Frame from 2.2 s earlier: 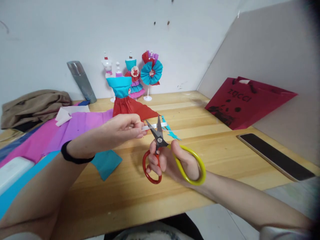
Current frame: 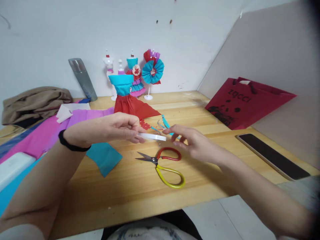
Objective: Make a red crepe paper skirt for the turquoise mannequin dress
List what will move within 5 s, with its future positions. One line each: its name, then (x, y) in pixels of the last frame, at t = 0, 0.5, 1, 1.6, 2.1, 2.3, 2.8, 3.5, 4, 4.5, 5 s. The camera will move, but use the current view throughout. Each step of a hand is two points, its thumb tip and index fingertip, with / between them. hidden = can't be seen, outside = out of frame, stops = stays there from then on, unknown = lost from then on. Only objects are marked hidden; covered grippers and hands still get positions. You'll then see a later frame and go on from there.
thin white tape roll: (153, 137) (166, 130) (171, 145) (166, 148) stops
narrow strip of tape: (139, 130) (135, 131) (130, 132) (138, 133) (135, 125) (139, 123) (147, 118) (136, 128) (127, 123) (132, 122) (133, 124)
left hand: (147, 140)/(134, 138) (127, 141)/(120, 139) (125, 134)/(113, 130) (135, 138)/(123, 134) (128, 129)/(125, 131) (106, 122)/(106, 125) (143, 134)/(141, 133) (132, 124)/(131, 128) (123, 121)/(118, 128) (127, 120)/(122, 129) (129, 122)/(124, 129)
right hand: (169, 143)/(160, 138) (178, 137)/(169, 138) (178, 144)/(178, 149) (145, 139)/(147, 139) (140, 128)/(148, 132) (143, 126)/(152, 130) (142, 124)/(146, 130) (138, 130)/(142, 135) (138, 133)/(137, 125) (139, 123)/(142, 124) (139, 124)/(143, 129)

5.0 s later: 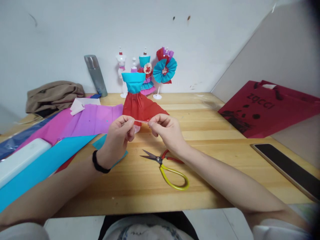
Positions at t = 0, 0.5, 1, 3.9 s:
narrow strip of tape: (142, 121) (147, 121) (157, 105) (153, 111)
right hand: (148, 122)/(151, 127) (157, 122)/(159, 124) (162, 108)/(165, 113) (151, 118)/(147, 124)

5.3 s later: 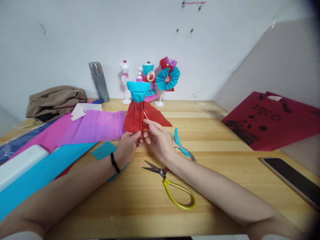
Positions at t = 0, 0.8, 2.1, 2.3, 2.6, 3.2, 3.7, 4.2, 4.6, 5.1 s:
narrow strip of tape: (146, 117) (149, 114) (154, 119) (151, 120) (150, 121) (151, 114) (146, 111) stops
left hand: (145, 131)/(143, 135) (144, 132)/(142, 134) (142, 106)/(138, 100) (146, 105)/(143, 103) (145, 105)/(141, 102) (143, 107)/(141, 103) (144, 107)/(142, 103) (145, 107)/(143, 103) (144, 107)/(143, 104) (149, 107)/(143, 104)
right hand: (148, 123)/(144, 121) (149, 123)/(146, 119) (153, 127)/(152, 130) (151, 128)/(150, 132) (150, 128)/(148, 132) (154, 123)/(152, 124) (148, 117)/(145, 111) stops

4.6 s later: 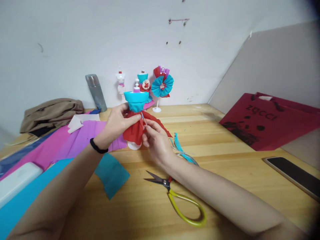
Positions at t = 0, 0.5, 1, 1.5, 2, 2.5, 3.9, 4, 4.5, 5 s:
right hand: (145, 124)/(143, 121) (144, 124)/(143, 121) (147, 122)/(144, 121) (147, 124)/(144, 121) (147, 124)/(142, 122) (146, 123)/(141, 122) (142, 124)/(144, 127) stops

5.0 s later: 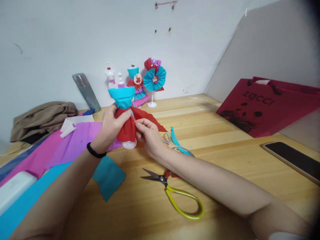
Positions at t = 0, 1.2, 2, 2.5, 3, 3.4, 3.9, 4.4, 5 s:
left hand: (132, 110)/(129, 111) (134, 113)/(130, 111) (129, 110)/(127, 109) (127, 110)/(126, 110) (124, 109)/(123, 109) (126, 110)/(124, 109) (128, 112)/(127, 110) stops
right hand: (134, 122)/(137, 126) (134, 121)/(137, 127) (132, 120)/(137, 132) (133, 120)/(135, 134) (130, 123)/(135, 134) (137, 124)/(142, 131) (136, 123)/(134, 126) stops

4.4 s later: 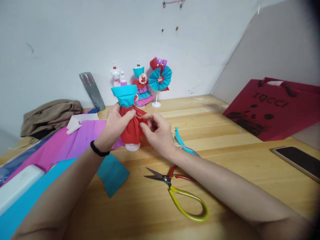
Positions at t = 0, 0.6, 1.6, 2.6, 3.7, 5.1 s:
right hand: (143, 123)/(141, 122) (144, 123)/(139, 123) (140, 124)/(138, 125) (139, 131)/(136, 121) (139, 122)/(142, 126) (147, 117)/(150, 121)

